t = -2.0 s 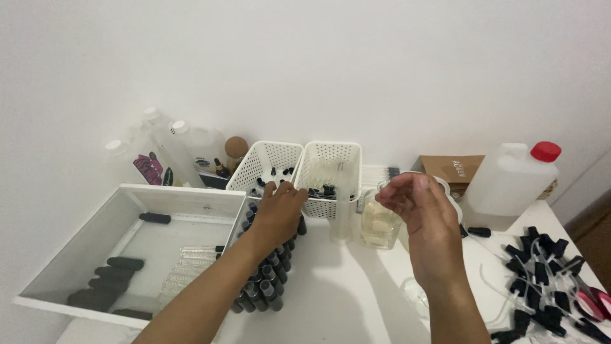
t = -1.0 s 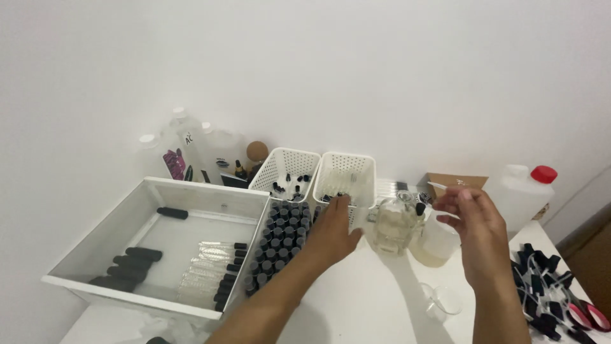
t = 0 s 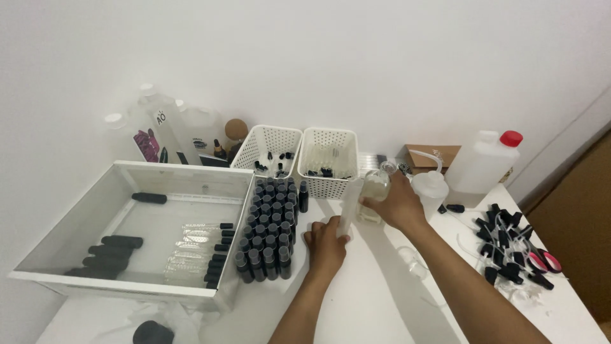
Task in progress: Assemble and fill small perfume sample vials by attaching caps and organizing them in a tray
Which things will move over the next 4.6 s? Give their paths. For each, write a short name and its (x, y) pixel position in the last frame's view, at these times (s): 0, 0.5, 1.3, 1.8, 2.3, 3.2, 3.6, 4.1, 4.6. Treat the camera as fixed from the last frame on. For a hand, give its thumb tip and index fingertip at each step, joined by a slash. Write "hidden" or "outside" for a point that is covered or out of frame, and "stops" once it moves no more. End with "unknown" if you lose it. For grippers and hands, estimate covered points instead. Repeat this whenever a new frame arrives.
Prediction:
glass bottle of pale yellow liquid: (375, 196) (378, 202) (405, 210) (411, 211) (413, 207) stops
right hand: (358, 200)/(387, 174) (359, 210)/(390, 181) (386, 217)/(388, 175) (382, 219)/(376, 180) (389, 215)/(371, 173) stops

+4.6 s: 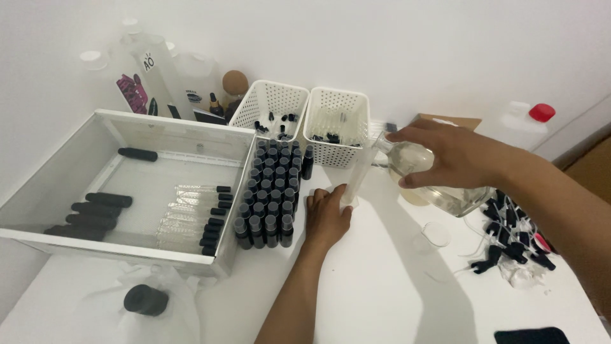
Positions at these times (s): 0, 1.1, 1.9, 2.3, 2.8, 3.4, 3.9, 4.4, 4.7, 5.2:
glass bottle of pale yellow liquid: (433, 177) (390, 165) stops
plastic squeeze wash bottle with bent spout: (419, 186) (419, 186) (439, 170) (443, 185) (444, 189) (452, 187) (450, 186) (450, 186) (450, 186) (447, 176)
right hand: (404, 184)/(388, 137) (385, 173)/(414, 130) (421, 179)/(458, 156) (425, 202)/(452, 154) (427, 202)/(449, 159) (434, 196)/(458, 154) (433, 197)/(454, 154) (430, 196)/(453, 153) (430, 197)/(452, 153) (435, 185)/(465, 157)

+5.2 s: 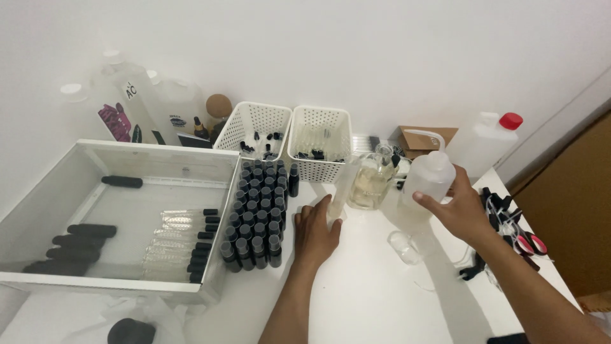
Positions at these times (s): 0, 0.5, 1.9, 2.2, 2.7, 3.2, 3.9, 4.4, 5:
clear plastic graduated cylinder: (342, 194) (342, 192) (375, 184) (405, 179) (398, 173) (392, 172) (394, 171) stops
plastic squeeze wash bottle with bent spout: (426, 187) (400, 181) stops
small clear glass beaker: (408, 247) (408, 247) (325, 203) (328, 199) (331, 201) stops
left hand: (338, 222)/(330, 199) (334, 219)/(328, 198) (336, 208)/(318, 191) (338, 208)/(320, 190) (341, 209)/(323, 192) stops
right hand: (416, 196)/(443, 167) (429, 185)/(458, 172) (376, 172)/(369, 159) (400, 169)/(385, 161) (381, 169)/(377, 166) (377, 166)/(376, 168) (378, 167)/(385, 176) (379, 164)/(385, 172) (381, 165)/(384, 170)

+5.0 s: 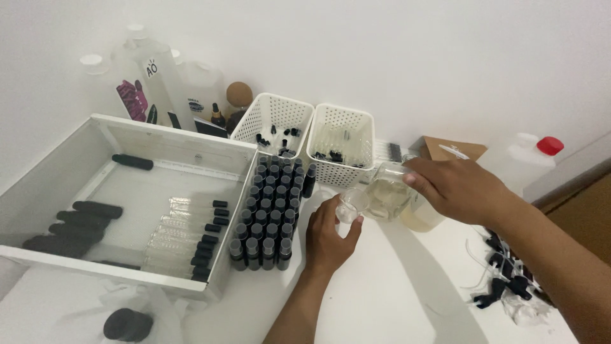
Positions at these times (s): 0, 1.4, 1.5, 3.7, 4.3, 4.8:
clear plastic graduated cylinder: (420, 180) (399, 206) (399, 206) (366, 170) stops
small clear glass beaker: (350, 205) (351, 207) (351, 207) (339, 208) (353, 201) (362, 194)
left hand: (359, 220)/(342, 197) (355, 218)/(344, 195) (356, 218)/(344, 194) (350, 220)/(332, 197) (360, 225)/(339, 194) (280, 193)/(271, 181)
right hand: (409, 177)/(409, 182) (383, 207)/(392, 202) (384, 206)/(389, 201) (429, 302)/(436, 324) (345, 212)/(349, 187) (351, 208)/(363, 179)

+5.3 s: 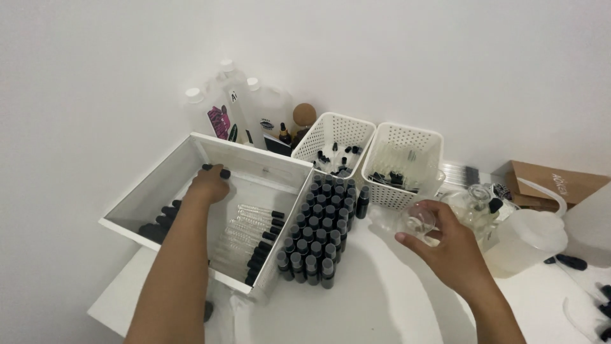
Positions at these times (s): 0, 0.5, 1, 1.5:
small clear glass beaker: (415, 223) (409, 225) (408, 228) (434, 239)
small black uncapped vial: (217, 171) (212, 175) (241, 155) (370, 275)
left hand: (223, 183)/(221, 164) (230, 179)/(220, 174) (250, 177)/(243, 158) (372, 277)/(372, 261)
right hand: (398, 237)/(414, 210) (392, 241)/(406, 212) (391, 244)/(407, 211) (412, 257)/(445, 218)

